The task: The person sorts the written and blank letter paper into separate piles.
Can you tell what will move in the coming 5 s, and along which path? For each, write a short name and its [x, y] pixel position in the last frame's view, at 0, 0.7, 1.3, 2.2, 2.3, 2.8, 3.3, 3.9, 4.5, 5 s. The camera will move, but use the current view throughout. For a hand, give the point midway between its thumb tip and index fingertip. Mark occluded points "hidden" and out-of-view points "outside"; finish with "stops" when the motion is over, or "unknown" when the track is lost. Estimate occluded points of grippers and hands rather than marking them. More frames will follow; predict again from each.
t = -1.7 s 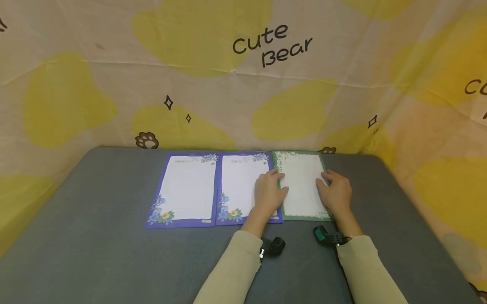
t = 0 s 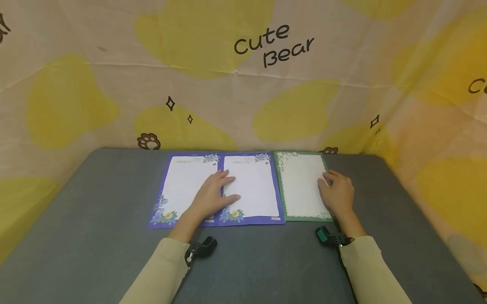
right hand: [321, 176] [274, 181] [261, 194] [263, 192] [264, 191] [278, 180] [280, 178] [272, 182] stops

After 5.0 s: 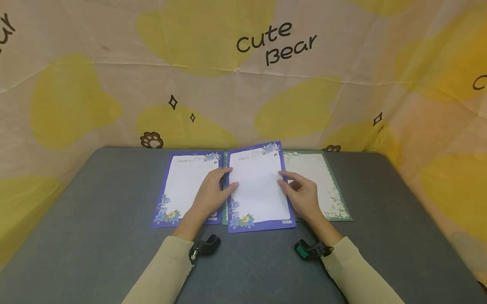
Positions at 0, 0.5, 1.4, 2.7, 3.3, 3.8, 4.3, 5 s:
purple-bordered written letter paper: [258, 186] [260, 184] [262, 182] [210, 175] [195, 180] [194, 185] stops
left hand: [232, 176] [231, 179] [233, 176] [180, 165] [166, 172] [165, 177] [164, 175] [167, 171]
right hand: [276, 177] [279, 176] [282, 175] [232, 170] [217, 174] [218, 180] [215, 181] [222, 179]

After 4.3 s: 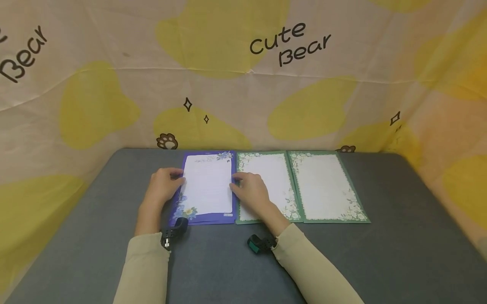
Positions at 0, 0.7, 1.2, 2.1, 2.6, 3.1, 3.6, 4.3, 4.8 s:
left hand: [179, 176] [182, 171] [217, 171] [249, 187] stops
right hand: [229, 181] [235, 179] [268, 182] [276, 189] stops

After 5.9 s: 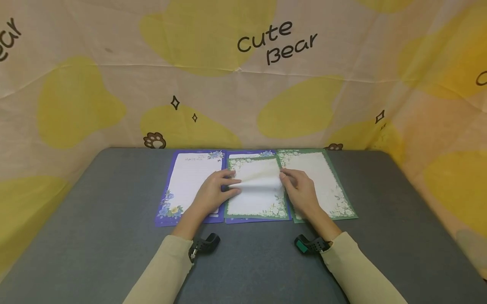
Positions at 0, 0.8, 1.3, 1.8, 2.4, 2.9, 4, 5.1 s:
green-bordered blank letter paper: [256, 183] [256, 182] [260, 181] [261, 180] [262, 178] [279, 174] [314, 178] [310, 184]
left hand: [237, 187] [240, 187] [236, 180] [234, 177] [235, 174] [252, 168] [286, 174] [287, 183]
right hand: [278, 173] [279, 175] [281, 173] [281, 172] [283, 170] [300, 161] [335, 160] [330, 171]

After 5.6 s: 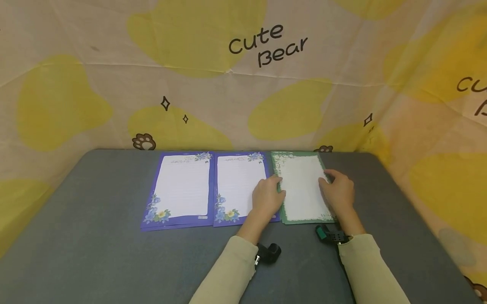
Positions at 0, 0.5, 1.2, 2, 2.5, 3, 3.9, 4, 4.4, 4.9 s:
purple-bordered written letter paper: [243, 187] [243, 187] [243, 187] [243, 187] [245, 188] [245, 188] [251, 181] [250, 182] [241, 184] [229, 176]
left hand: [280, 184] [280, 183] [237, 178] [230, 185] [232, 187] [232, 187] [223, 173] [222, 172] [214, 168] [200, 164]
right hand: [322, 175] [322, 176] [321, 175] [276, 179] [262, 186] [266, 183] [275, 175] [274, 174] [266, 174] [255, 166]

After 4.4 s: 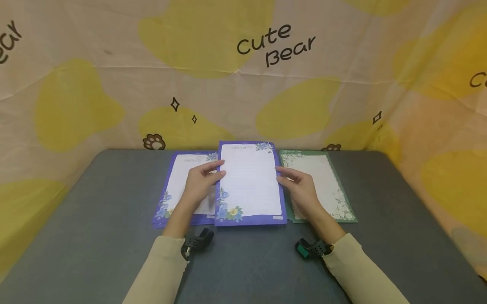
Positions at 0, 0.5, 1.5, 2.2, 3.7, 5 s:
purple-bordered written letter paper: [249, 182] [237, 174] [201, 173] [195, 181] [194, 186] [192, 187]
left hand: [222, 167] [209, 163] [172, 162] [169, 171] [168, 172] [235, 183]
right hand: [274, 173] [262, 165] [227, 166] [220, 176] [217, 177] [263, 185]

